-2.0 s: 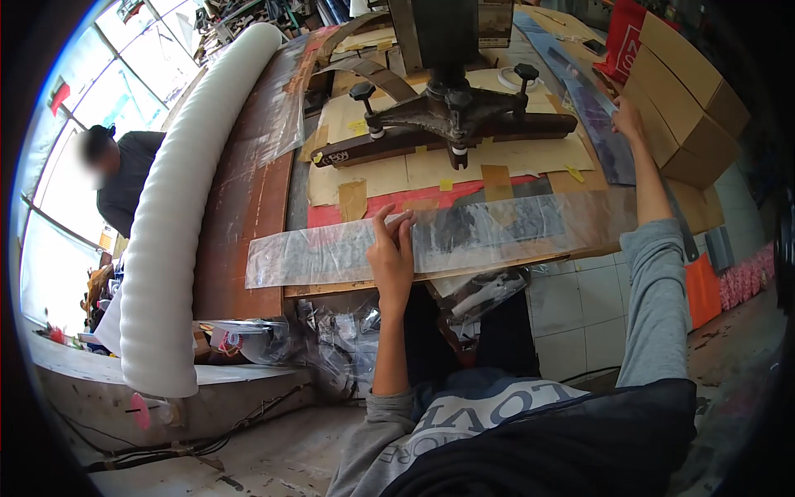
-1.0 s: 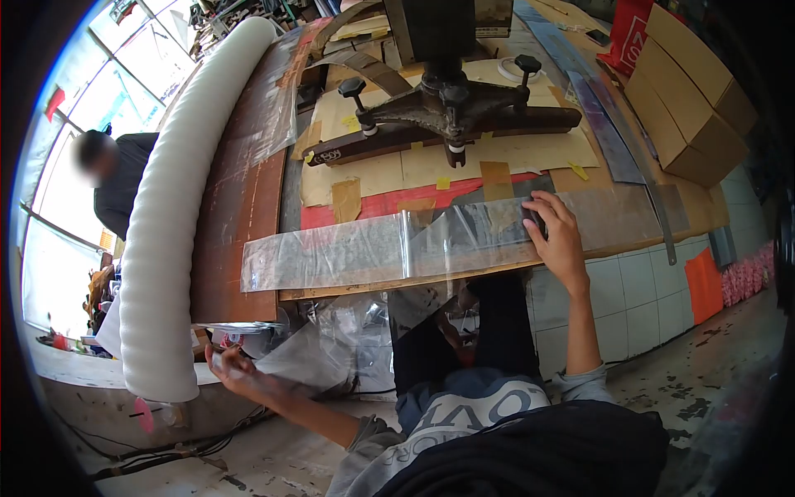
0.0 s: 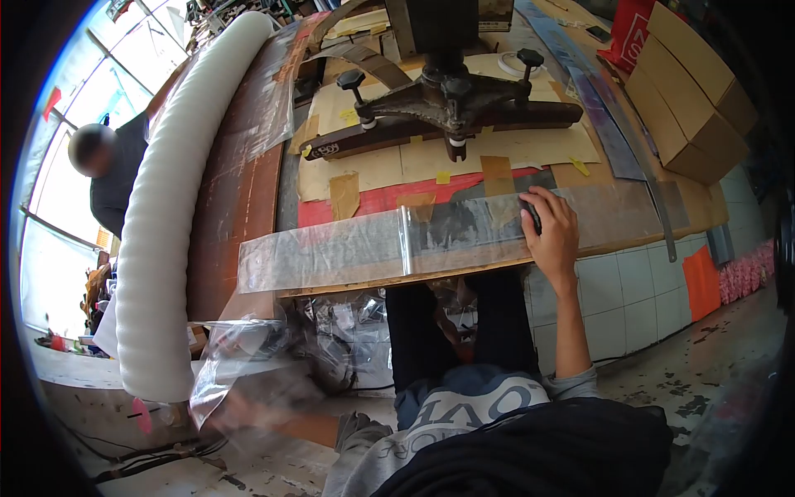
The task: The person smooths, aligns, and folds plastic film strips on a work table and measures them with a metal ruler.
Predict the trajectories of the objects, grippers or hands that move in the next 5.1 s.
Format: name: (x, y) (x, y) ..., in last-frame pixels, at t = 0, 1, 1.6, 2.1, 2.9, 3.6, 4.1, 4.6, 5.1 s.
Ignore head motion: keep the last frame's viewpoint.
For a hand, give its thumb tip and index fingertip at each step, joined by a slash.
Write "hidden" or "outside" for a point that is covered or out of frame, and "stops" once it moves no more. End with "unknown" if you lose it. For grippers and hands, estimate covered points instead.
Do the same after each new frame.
clear plastic film strip: (248, 367) (369, 362) (494, 316) (491, 303) (489, 339) (483, 338) (483, 339) (481, 320) (482, 319)
left hand: (229, 368)/(233, 366) (311, 384)/(310, 380) (491, 371)/(496, 349) (493, 387)/(504, 352) (487, 428)/(505, 410) (485, 428)/(509, 394) (473, 420)/(493, 381) (468, 400)/(480, 371) (471, 394)/(484, 374)
right hand: (527, 213)/(528, 197) (475, 299)/(456, 321) (556, 280)/(543, 226) (527, 267)/(523, 206) (517, 333)/(511, 290) (522, 312)/(522, 267) (518, 324)/(521, 279) (505, 273)/(507, 232) (503, 273)/(501, 233)

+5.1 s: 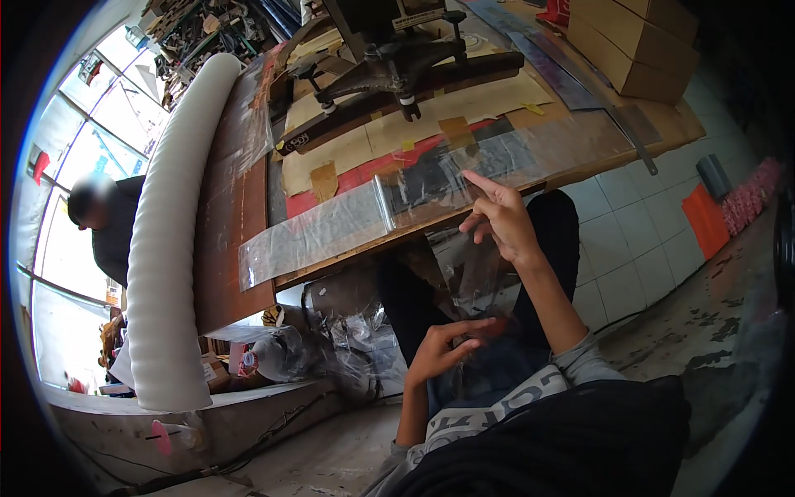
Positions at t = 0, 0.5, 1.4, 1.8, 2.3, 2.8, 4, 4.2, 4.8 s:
clear plastic film strip: (470, 258) (467, 260) (464, 259) (458, 255) (456, 248) (449, 233) (455, 229) stops
left hand: (480, 344)/(488, 320) (476, 344)/(482, 321) (473, 342)/(480, 319) (468, 336)/(475, 311) (457, 324)/(465, 299) (445, 306)/(458, 276) (470, 294)/(471, 264) (469, 294)/(471, 265) (469, 286)/(473, 258)

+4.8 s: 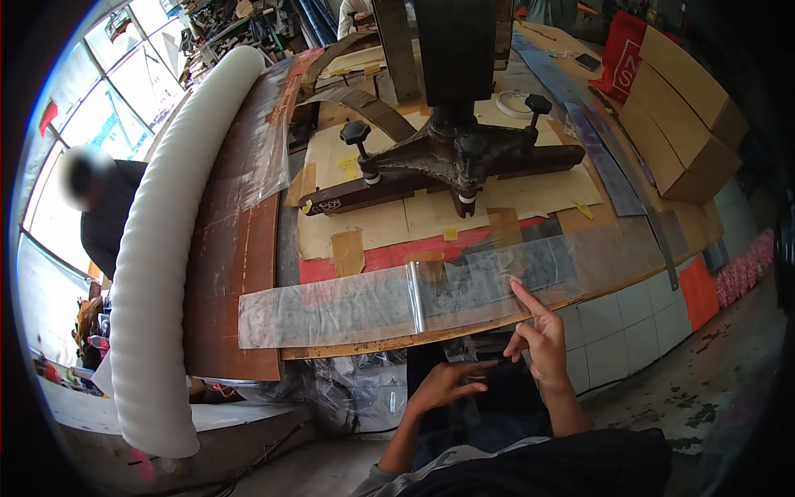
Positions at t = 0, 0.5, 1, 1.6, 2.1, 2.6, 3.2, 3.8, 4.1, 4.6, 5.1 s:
clear plastic film strip: (487, 333) (487, 332) (486, 341) (491, 353) (493, 344) (501, 345) (492, 352) (492, 345) (492, 347) (491, 350) (494, 355)
left hand: (486, 390)/(493, 360) (483, 389)/(490, 358) (482, 405)/(482, 360) (458, 399)/(473, 354) (455, 372)/(475, 332) (455, 359)/(476, 321) (469, 386)/(474, 354) (478, 392)/(484, 364) stops
right hand: (519, 330)/(512, 286) (519, 331)/(512, 285) (522, 330)/(515, 288) (523, 324)/(518, 288) (523, 325)/(520, 287) (545, 323)/(538, 279) (532, 300)/(531, 272) (497, 252)/(505, 221) (496, 287)/(491, 257) (498, 287)/(490, 275) (498, 323)/(493, 300)

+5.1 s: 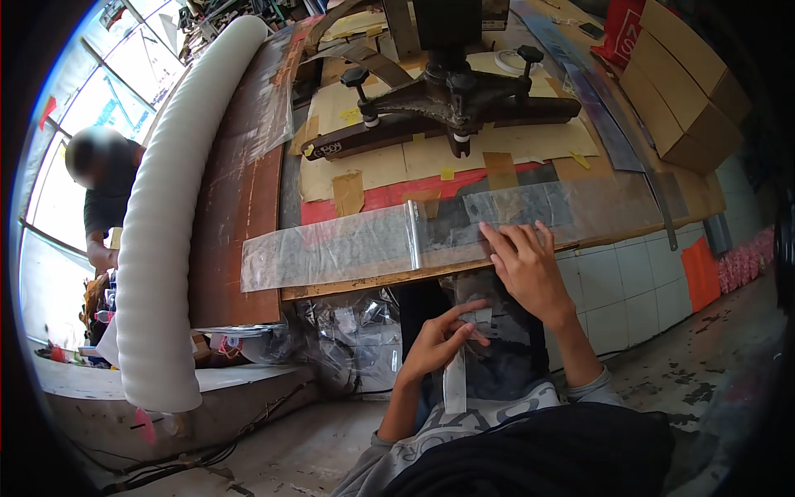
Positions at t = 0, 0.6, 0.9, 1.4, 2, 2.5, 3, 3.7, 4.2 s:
clear plastic film strip: (489, 292) (475, 257) (465, 248) (472, 233) (471, 229) (479, 229) (498, 229) (505, 212) (512, 211)
left hand: (474, 324)/(481, 301) (466, 227)/(441, 196) (434, 196)/(423, 168) (443, 184)/(446, 162) (438, 185)/(448, 162) (454, 179)/(458, 182) (455, 189)/(460, 179) (475, 176)/(471, 166) (489, 187)/(486, 174)
right hand: (493, 260)/(488, 236) (470, 184)/(468, 163) (470, 180)/(467, 165) (473, 180)/(482, 152) (479, 175)/(484, 148) (507, 177)/(514, 169) (541, 188)/(540, 174) (533, 172)/(533, 162) (520, 192)/(527, 177)

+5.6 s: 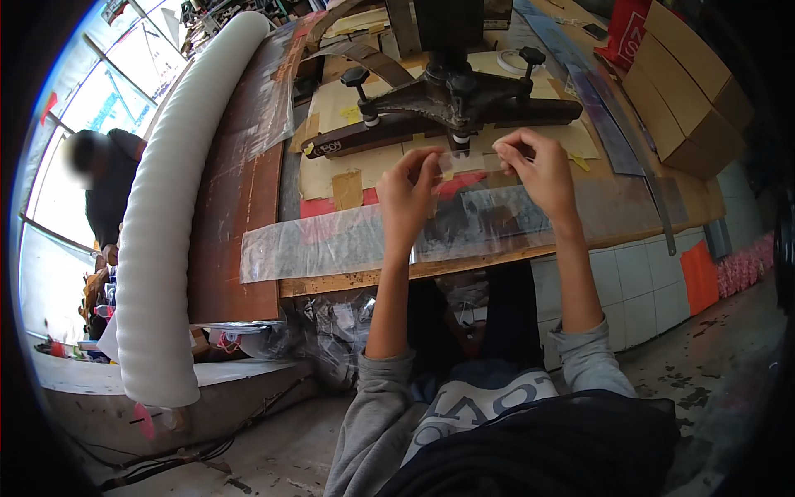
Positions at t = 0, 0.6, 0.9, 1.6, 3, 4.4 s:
clear plastic film strip: (475, 205) (481, 225) (479, 224) (476, 217) stops
left hand: (432, 157)/(437, 150) (470, 202)/(455, 175) (466, 190)/(454, 163) (462, 179)/(451, 151) stops
right hand: (498, 147)/(498, 152) (489, 176)/(492, 163) (479, 184)/(482, 160) (478, 172)/(478, 152) (475, 174)/(477, 154) (475, 167)/(477, 148)

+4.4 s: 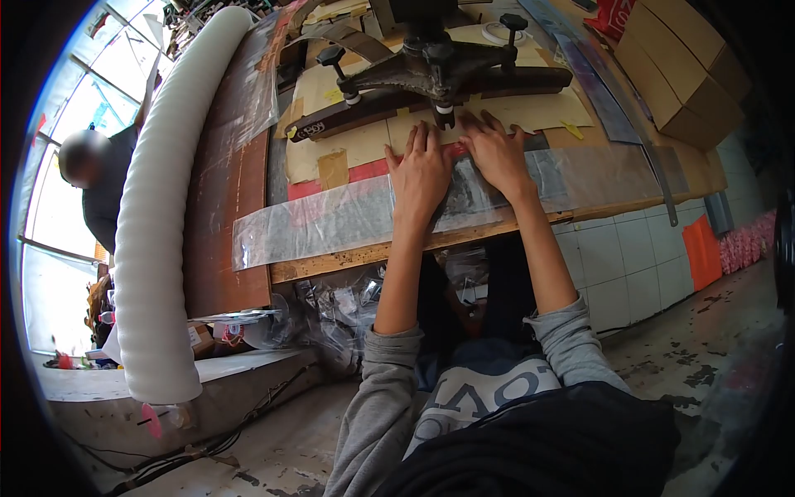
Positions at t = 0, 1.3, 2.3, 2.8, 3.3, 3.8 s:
left hand: (444, 151)/(431, 124) (442, 155)/(422, 133) (426, 187)/(428, 166) (438, 192)/(440, 179) (447, 196)/(447, 191) (448, 195)/(448, 191)
right hand: (463, 138)/(463, 119) (464, 138)/(463, 118) (492, 175)/(493, 171) (495, 182)/(497, 185) stops

